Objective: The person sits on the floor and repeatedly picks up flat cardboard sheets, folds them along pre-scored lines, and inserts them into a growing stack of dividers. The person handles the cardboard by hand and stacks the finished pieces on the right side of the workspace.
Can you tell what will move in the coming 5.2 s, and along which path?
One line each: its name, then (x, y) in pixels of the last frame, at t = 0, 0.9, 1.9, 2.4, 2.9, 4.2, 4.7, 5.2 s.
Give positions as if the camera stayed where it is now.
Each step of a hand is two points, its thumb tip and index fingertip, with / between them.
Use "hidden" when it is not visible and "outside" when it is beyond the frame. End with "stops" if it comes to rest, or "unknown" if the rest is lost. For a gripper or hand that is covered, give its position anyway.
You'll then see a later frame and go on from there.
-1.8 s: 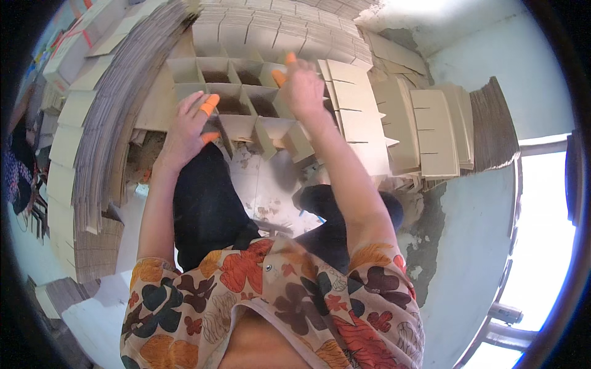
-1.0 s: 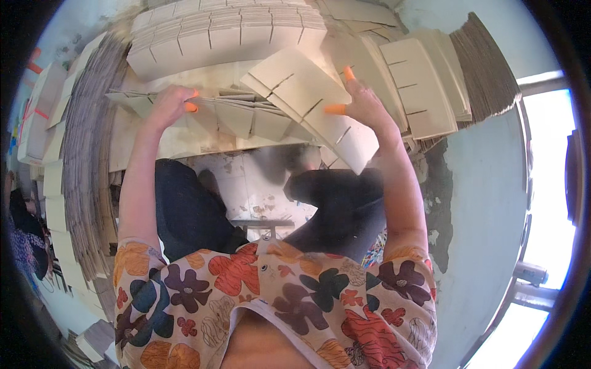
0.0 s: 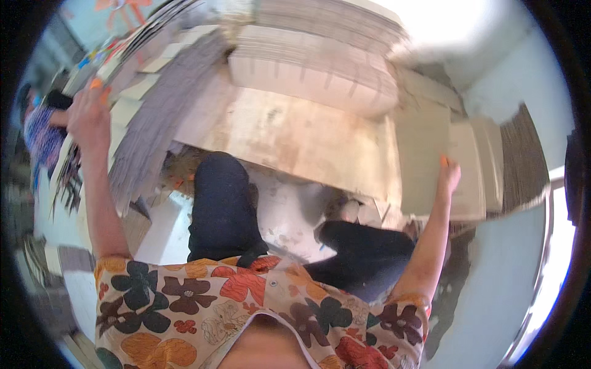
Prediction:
short slotted cardboard sheet: (423, 157) (363, 136) (404, 98) (400, 102) (393, 101) (389, 99) (386, 103) (382, 109)
long slotted cardboard strip: hidden hidden (307, 85) (307, 100) (306, 108) (341, 129) (335, 134) (329, 141)
long slotted cardboard strip: hidden hidden hidden hidden hidden (303, 84) (318, 95) (336, 116)
left hand: (97, 94)/(97, 84) (204, 107)/(198, 99) (353, 91)/(356, 82) (353, 103)/(357, 102) (366, 121)/(368, 119) (351, 90)/(356, 86) (364, 94)/(366, 93) (357, 93)/(355, 75)
right hand: (443, 156)/(445, 158) (395, 134)/(398, 125) (400, 127)/(422, 113) (399, 125)/(422, 108) (387, 133)/(405, 110) (385, 139)/(402, 112) (382, 142)/(397, 115) (380, 156)/(393, 128)

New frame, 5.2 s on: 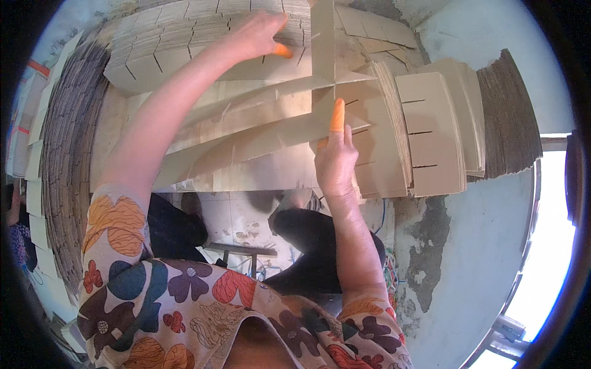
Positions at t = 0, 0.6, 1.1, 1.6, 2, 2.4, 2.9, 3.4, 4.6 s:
short slotted cardboard sheet: (322, 74) (319, 73) (320, 73) (318, 79) (322, 85) (324, 93) (319, 98) (310, 107) (318, 139)
long slotted cardboard strip: (249, 143) (257, 143) (258, 145) (252, 150) (248, 163) (247, 171) (243, 176) (238, 180) (231, 165)
long slotted cardboard strip: (254, 100) (257, 97) (258, 99) (256, 104) (252, 115) (248, 137) (245, 139) (239, 147) (218, 150)
long slotted cardboard strip: (189, 59) (197, 60) (197, 58) (203, 67) (202, 72) (198, 94) (202, 100) (205, 108) (195, 123)
left hand: (282, 54)/(277, 29) (272, 44)/(278, 39) (274, 41)/(276, 40) (281, 39)/(280, 38) (281, 42)/(280, 43) (281, 51)/(280, 51) (275, 65)/(272, 61) (268, 73)/(269, 70) (196, 150)/(187, 131)
right hand: (327, 140)/(342, 102) (326, 145)/(340, 104) (328, 145)/(341, 104) (328, 145)/(339, 105) (332, 156)/(342, 115) (332, 169)/(346, 130) (327, 172)/(340, 134) (327, 176)/(331, 142) (383, 153)/(392, 143)

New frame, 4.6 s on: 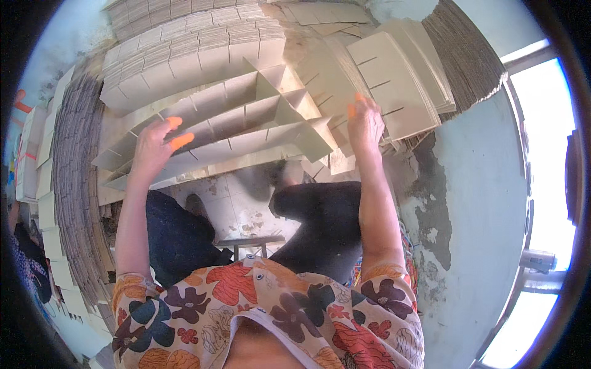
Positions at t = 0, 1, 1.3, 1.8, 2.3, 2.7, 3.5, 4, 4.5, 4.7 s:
long slotted cardboard strip: (222, 150) (222, 150) (222, 150) (215, 158) (207, 163) (199, 165) stops
short slotted cardboard sheet: (332, 78) (347, 77) (337, 67) (327, 82) (307, 79) (272, 92) (256, 105) (256, 106) (253, 122) (253, 122)
short slotted cardboard sheet: hidden hidden hidden (244, 97) (244, 97) (244, 97) (244, 97) (244, 97) (301, 97) (311, 97)
left hand: (188, 136)/(178, 123) (185, 140)/(176, 128) (211, 151)/(201, 135) (221, 154)/(206, 150) (239, 152)/(232, 136) (244, 149)/(241, 142) (246, 142)/(241, 137) (239, 142)/(240, 140) (243, 145)/(238, 140) (244, 146)/(239, 140)
right hand: (348, 109)/(354, 98) (379, 96)/(387, 88) (371, 78)/(379, 78) (358, 90)/(358, 88) (330, 88)/(340, 74) (295, 101)/(300, 87) (273, 114)/(275, 103) (279, 109)/(282, 108) (328, 82)/(351, 59) (341, 95)/(351, 85)

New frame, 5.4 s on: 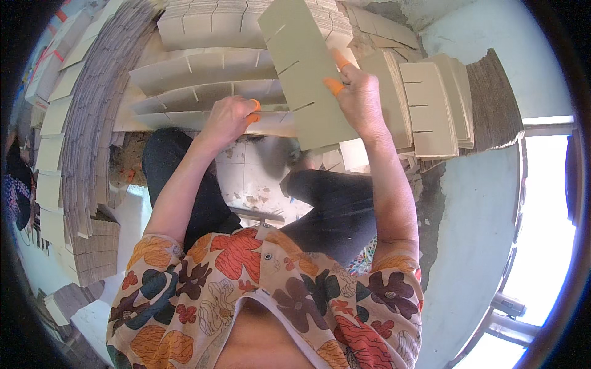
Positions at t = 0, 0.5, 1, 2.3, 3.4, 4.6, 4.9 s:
short slotted cardboard sheet: (307, 74) (296, 77) (280, 82) (272, 94) stops
short slotted cardboard sheet: hidden hidden hidden (381, 90) (350, 56) (251, 98) (246, 96)
left hand: (256, 118)/(254, 110) (258, 116)/(255, 109) (262, 112)/(261, 105) (266, 117)/(259, 108) (232, 120)/(228, 105) (238, 114)/(235, 109) (237, 114)/(233, 108)
right hand: (328, 84)/(334, 55) (317, 84)/(318, 56) (297, 89)/(297, 66) (370, 114)/(385, 105) (375, 60)/(380, 52) (253, 91)/(254, 86) (252, 101)/(253, 89)

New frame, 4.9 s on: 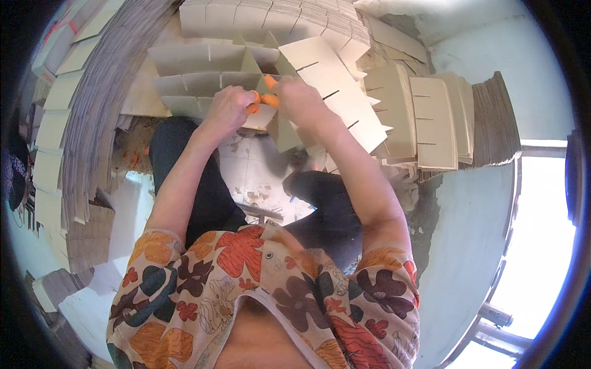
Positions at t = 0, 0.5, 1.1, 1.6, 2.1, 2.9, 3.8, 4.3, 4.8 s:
short slotted cardboard sheet: (337, 101) (337, 101) (337, 101) (337, 101) (337, 101) (364, 103) (359, 100) stops
long slotted cardboard strip: (259, 114) (267, 116) (247, 115) (235, 116) (227, 115) (275, 117) (281, 118) (217, 117) (251, 116)
long slotted cardboard strip: (249, 82) (249, 82) (249, 82) (249, 82) (249, 82) (277, 86) (219, 86) stops
long slotted cardboard strip: (242, 58) (242, 58) (242, 58) (242, 58) (242, 58) (269, 59) (249, 57) stops
short slotted cardboard sheet: (318, 98) (318, 98) (318, 98) (318, 98) (318, 98) (339, 101) (331, 95) stops
short slotted cardboard sheet: (295, 94) (295, 94) (295, 94) (295, 94) (295, 94) (307, 98) (300, 91) stops
short slotted cardboard sheet: (337, 95) (342, 100) (288, 62) (246, 67) (231, 80) (236, 82) (226, 80) stops
short slotted cardboard sheet: hidden hidden hidden hidden hidden (399, 110) (421, 93) (228, 58) (193, 70)
left hand: (254, 109)/(252, 103) (253, 112)/(247, 98) (215, 106)/(214, 96) (216, 103)/(214, 98) (218, 102)/(217, 97) (213, 102)/(214, 95) (214, 105)/(212, 93) (180, 107)/(175, 95) (184, 104)/(181, 97)
right hand: (271, 97)/(273, 86) (360, 106)/(372, 88) (312, 55)/(326, 27) (261, 56)/(261, 29) (234, 77)/(231, 63) (377, 100)/(380, 88) (423, 120)/(433, 121) (268, 90)/(279, 57) (218, 94)/(226, 88)

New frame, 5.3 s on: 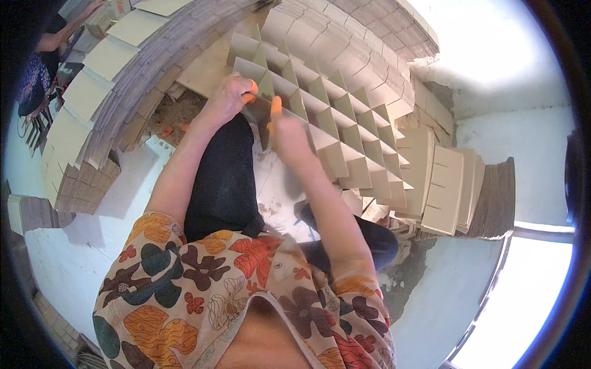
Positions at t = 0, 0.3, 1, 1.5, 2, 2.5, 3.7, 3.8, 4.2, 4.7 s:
short slotted cardboard sheet: (390, 152) (390, 152) (377, 182) hidden hidden hidden hidden hidden hidden hidden
long slotted cardboard strip: (319, 140) (310, 139) (307, 129) (308, 90) (102, 46) hidden hidden hidden hidden hidden
long slotted cardboard strip: (319, 108) (319, 108) (332, 116) hidden hidden hidden hidden hidden hidden hidden
long slotted cardboard strip: (328, 88) (328, 88) (319, 112) hidden hidden hidden hidden hidden hidden hidden
bundle of slotted cardboard sheets: (443, 189) (443, 189) (443, 189) (443, 189) (443, 189) (443, 189) (440, 186) (440, 186) (450, 180) (434, 179)
left hand: (250, 100)/(251, 92) (251, 107)/(257, 87) (276, 102)/(286, 91) (288, 94)/(297, 85) (140, 31)/(141, 25) (127, 26)/(132, 10) (285, 118)/(286, 112) (286, 118)/(288, 112) (288, 120)/(290, 113) (296, 125)/(296, 120)
right hand: (274, 129)/(275, 121) (306, 105)/(322, 91) (328, 141)/(347, 122) (385, 149)/(395, 130) (410, 226)/(421, 218) (421, 241)/(430, 237) (440, 215)/(456, 222) (440, 215)/(455, 222) (450, 210)/(467, 210) (406, 202)/(421, 201)

